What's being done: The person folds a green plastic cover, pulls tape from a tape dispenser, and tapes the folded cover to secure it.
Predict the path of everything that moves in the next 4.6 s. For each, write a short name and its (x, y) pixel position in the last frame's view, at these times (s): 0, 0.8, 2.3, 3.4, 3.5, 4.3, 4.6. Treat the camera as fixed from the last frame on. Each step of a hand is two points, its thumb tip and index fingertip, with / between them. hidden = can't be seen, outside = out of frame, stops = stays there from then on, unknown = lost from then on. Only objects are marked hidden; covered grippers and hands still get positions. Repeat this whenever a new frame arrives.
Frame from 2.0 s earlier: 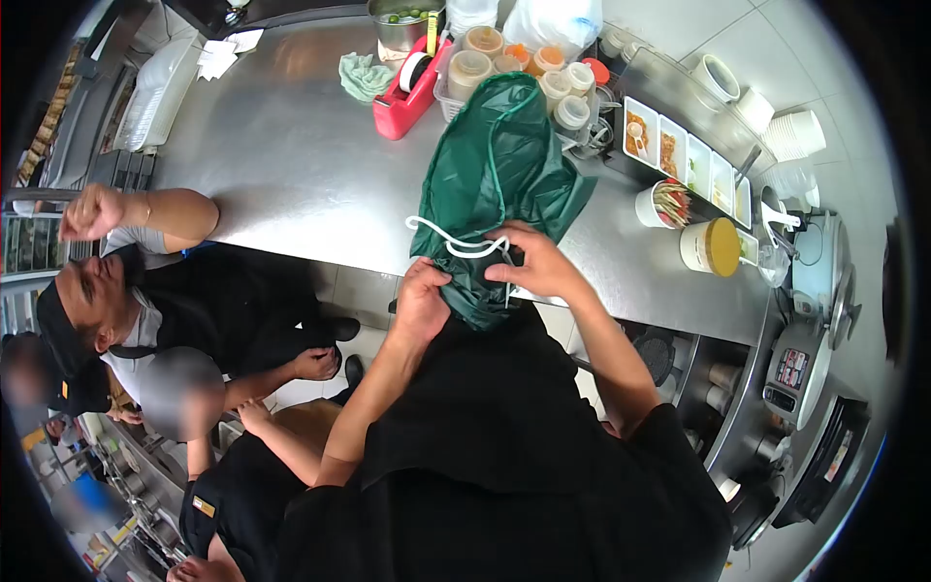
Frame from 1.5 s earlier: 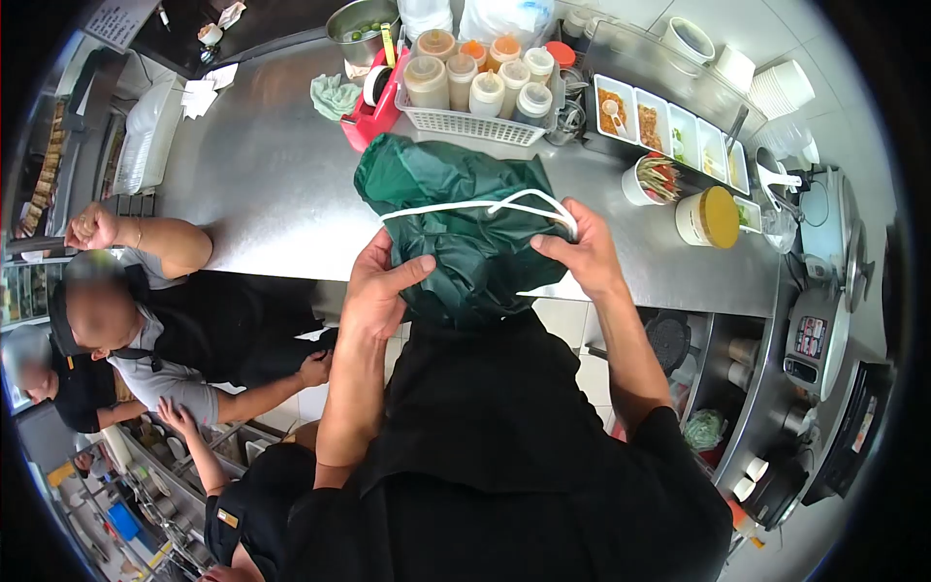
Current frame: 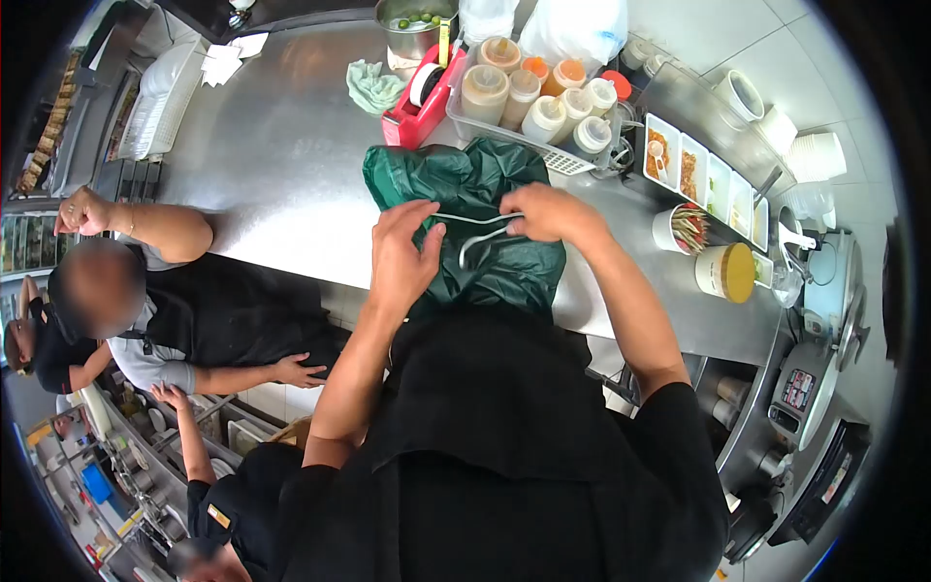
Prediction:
left hand: (438, 227)/(428, 201) (346, 224)/(286, 216) (436, 239)/(429, 236) (439, 221)/(438, 221) (436, 225)/(436, 221) (433, 226)/(430, 222) (430, 227)/(427, 221)
right hand: (515, 227)/(507, 212) (473, 205)/(467, 197) (467, 255)/(465, 240) (464, 232)/(465, 221) (459, 230)/(459, 221) (455, 242)/(456, 228) (445, 192)/(444, 181)

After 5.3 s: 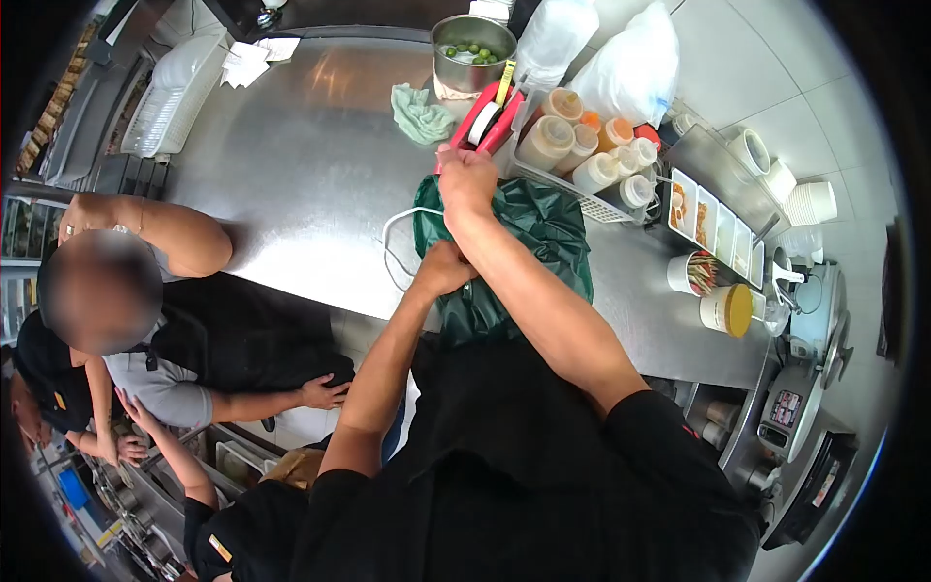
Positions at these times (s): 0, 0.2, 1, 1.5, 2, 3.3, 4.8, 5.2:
green plastic cover with white drawstring: (516, 250) (517, 252) (500, 266) (514, 257) (518, 263) (524, 261) (530, 267) (530, 266)
strip of clear tape: hidden hidden (504, 252) (496, 267) (495, 282) (503, 286) (492, 285) hidden
left hand: (478, 269)/(474, 262) (485, 260)/(476, 251) (479, 268)/(475, 264) (483, 272)/(485, 264) (486, 270)/(483, 262) (497, 271)/(489, 267) (506, 271)/(492, 266) (500, 282)/(488, 277)
right hand: (440, 144)/(441, 151) (438, 158)/(439, 172) (507, 248)/(502, 252) (493, 283)/(489, 277) (499, 286)/(495, 292) (503, 294)/(511, 303) (503, 343)/(491, 288) (512, 352)/(491, 305)

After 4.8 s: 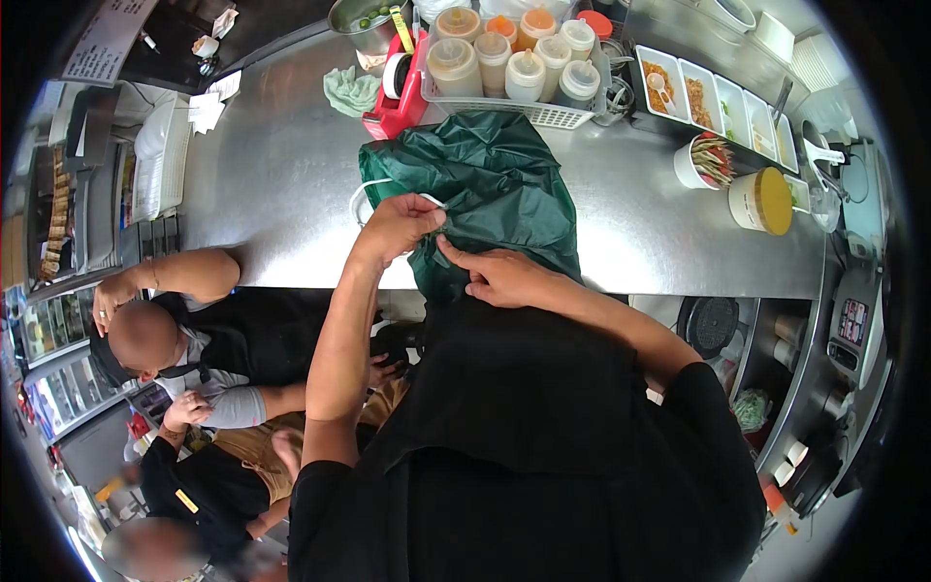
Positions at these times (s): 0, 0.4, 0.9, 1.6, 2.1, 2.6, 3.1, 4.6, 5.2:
green plastic cover with white drawstring: (477, 201) (477, 199) (475, 194) (472, 193) (472, 193) (470, 192) (470, 190) (464, 215) (463, 209)
left hand: (445, 212)/(435, 211) (450, 225)/(439, 223) (452, 212)/(442, 197) (434, 244)/(437, 196) (429, 245)/(439, 200) (428, 253)/(449, 213) (436, 254)/(421, 242) (444, 229)/(428, 240) (344, 120)/(366, 123)
right hand: (473, 287)/(440, 233) (479, 295)/(442, 251) (463, 244)/(464, 224) (464, 246)/(459, 215) (460, 238)/(461, 227) (463, 242)/(461, 229) (466, 237)/(467, 228) (420, 158)/(420, 149) (361, 102)/(363, 109)

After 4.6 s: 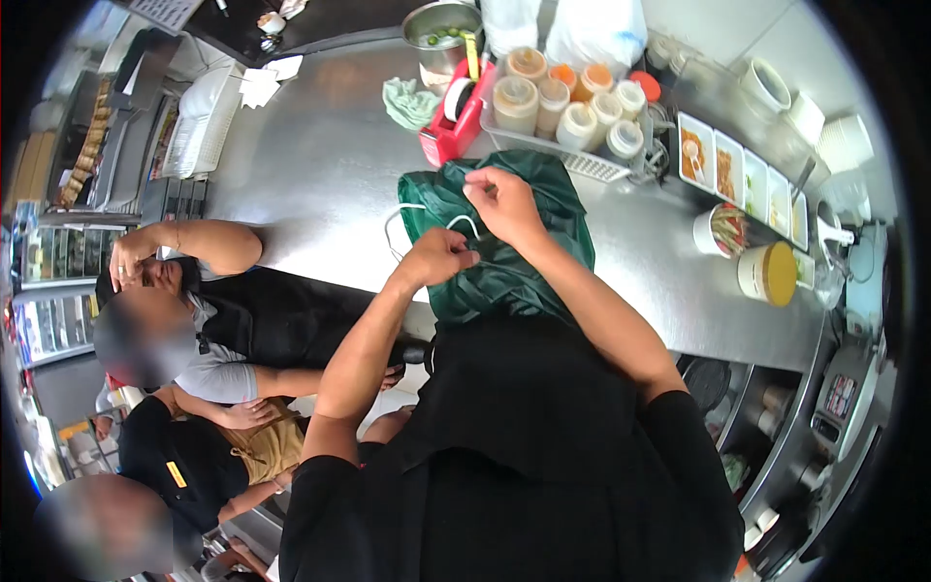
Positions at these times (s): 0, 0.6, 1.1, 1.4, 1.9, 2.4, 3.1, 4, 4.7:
green plastic cover with white drawstring: (495, 244) (494, 239) (494, 239) (494, 239) (494, 239) (499, 240) (498, 230) (503, 230) (505, 226)
strip of clear tape: hidden hidden (425, 140) (446, 160) (486, 202) (532, 254) (516, 275) (514, 271) (536, 257)
left hand: (476, 254)/(459, 261) (401, 130)/(419, 138) (408, 120)/(421, 130) (416, 125)/(422, 131) (391, 139)/(383, 131) (477, 212)/(472, 212) (478, 230)/(460, 228) (496, 252)/(475, 249) (502, 244)/(497, 236)
right hand: (469, 183)/(469, 175) (422, 118)/(422, 125) (417, 137)/(419, 146) (427, 144)/(428, 154) (462, 146)/(468, 151) (533, 269)/(530, 260) (517, 291)/(515, 279) (517, 283)/(515, 278) (547, 258)/(538, 262)

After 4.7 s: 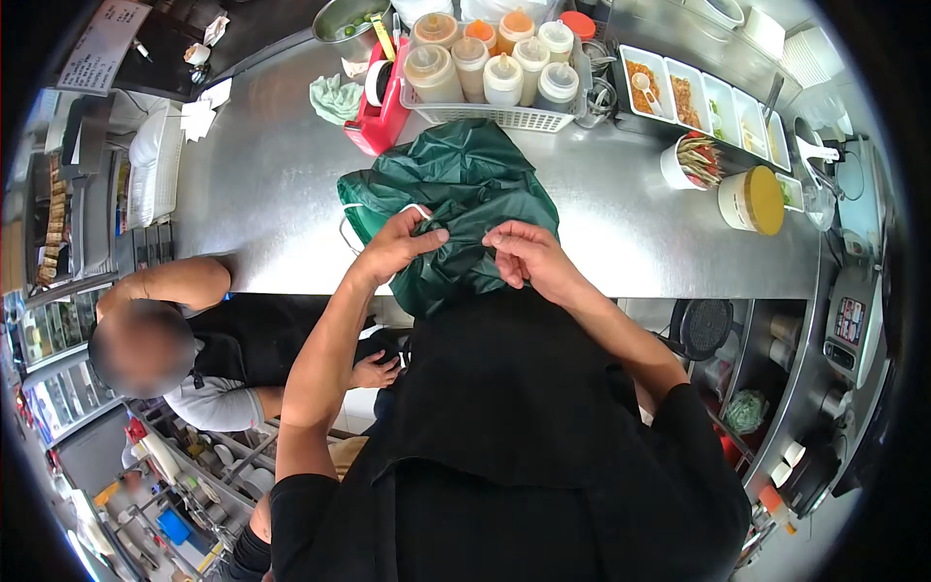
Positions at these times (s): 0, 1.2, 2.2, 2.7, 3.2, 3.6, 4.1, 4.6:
green plastic cover with white drawstring: (457, 207) (456, 205) (450, 204) (451, 204) (451, 209) (451, 210) (441, 206) (417, 200)
strip of clear tape: (484, 237) (450, 250) (452, 255) hidden hidden hidden hidden hidden
left hand: (448, 230)/(444, 221) (443, 254)/(435, 218) (443, 265)/(437, 228) (447, 262)/(438, 227) (447, 248)/(439, 222) stops
right hand: (496, 236)/(488, 241) (456, 250)/(453, 247) (456, 244)/(456, 237) (457, 246)/(465, 232) (483, 215)/(496, 207) (477, 219)/(488, 211) (441, 187)/(450, 181) (355, 106)/(360, 112)

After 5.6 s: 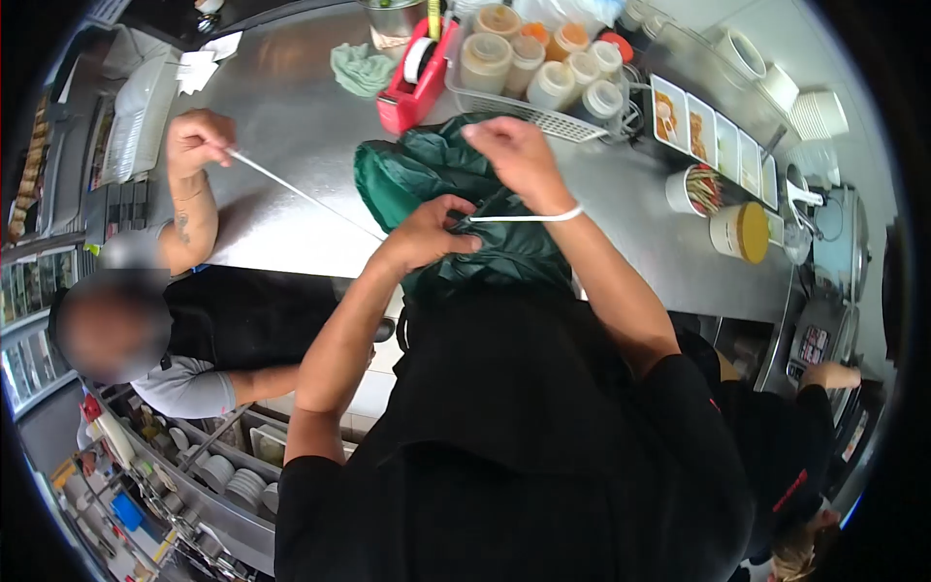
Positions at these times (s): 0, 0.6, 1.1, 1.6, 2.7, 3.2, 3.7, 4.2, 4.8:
green plastic cover with white drawstring: (465, 201) (494, 208) (488, 202) (484, 203) (490, 203) stops
strip of clear tape: hidden (577, 189) (537, 244) (506, 244) (493, 266) hidden hidden hidden hidden
left hand: (479, 243)/(471, 212) (496, 230)/(492, 214) (498, 219)/(495, 205) (493, 221)/(489, 206) (501, 246)/(488, 201) (497, 239)/(491, 204) (499, 252)/(489, 209) (498, 249)/(474, 195) (499, 243)/(485, 196)
right hand: (468, 133)/(473, 137) (581, 210)/(593, 190) (543, 259)/(540, 254) (507, 257)/(506, 252) (499, 261)/(516, 237) (502, 261)/(508, 237) (517, 252)/(522, 216) (522, 250)/(532, 229) (494, 262)/(514, 240)

